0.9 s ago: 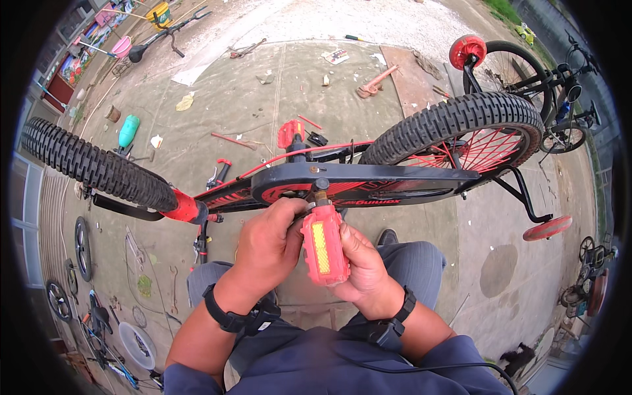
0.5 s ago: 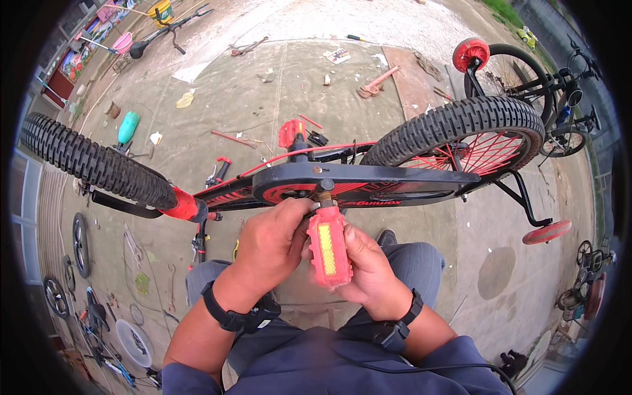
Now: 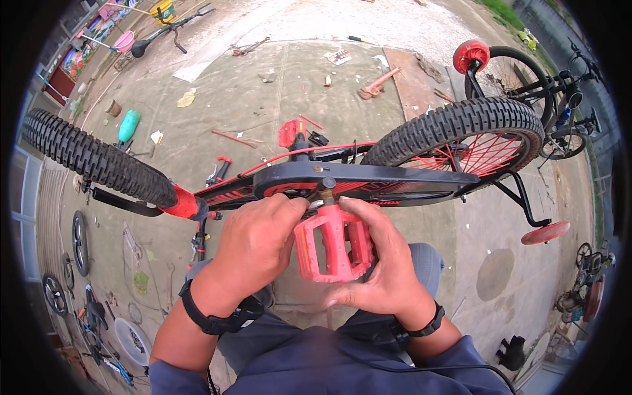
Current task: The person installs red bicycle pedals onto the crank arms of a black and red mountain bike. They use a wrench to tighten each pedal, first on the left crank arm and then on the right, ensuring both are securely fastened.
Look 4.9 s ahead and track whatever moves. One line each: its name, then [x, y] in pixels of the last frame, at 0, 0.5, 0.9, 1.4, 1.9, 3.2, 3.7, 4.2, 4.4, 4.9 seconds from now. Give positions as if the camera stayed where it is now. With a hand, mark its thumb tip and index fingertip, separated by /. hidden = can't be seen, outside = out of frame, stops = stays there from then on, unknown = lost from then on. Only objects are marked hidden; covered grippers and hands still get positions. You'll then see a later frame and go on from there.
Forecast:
red bicycle pedal: [333, 245] [348, 243] stops
metal wrench: [313, 205] [327, 205] [334, 203] hidden hidden hidden [328, 210] [340, 204] [339, 203] [317, 208]
left hand: [290, 225]/[303, 206] [284, 221]/[306, 201] [300, 219]/[318, 200] [352, 239]/[354, 216] [323, 242]/[325, 235] [343, 245]/[350, 217] [321, 230]/[330, 220] [342, 233]/[347, 210] [325, 225]/[331, 207] [305, 219]/[306, 206]
right hand: [318, 304]/[348, 200] [328, 288]/[363, 203] [332, 289]/[365, 204] [331, 284]/[368, 203] [331, 277]/[368, 203] [318, 272]/[364, 204] [326, 280]/[367, 204] stops

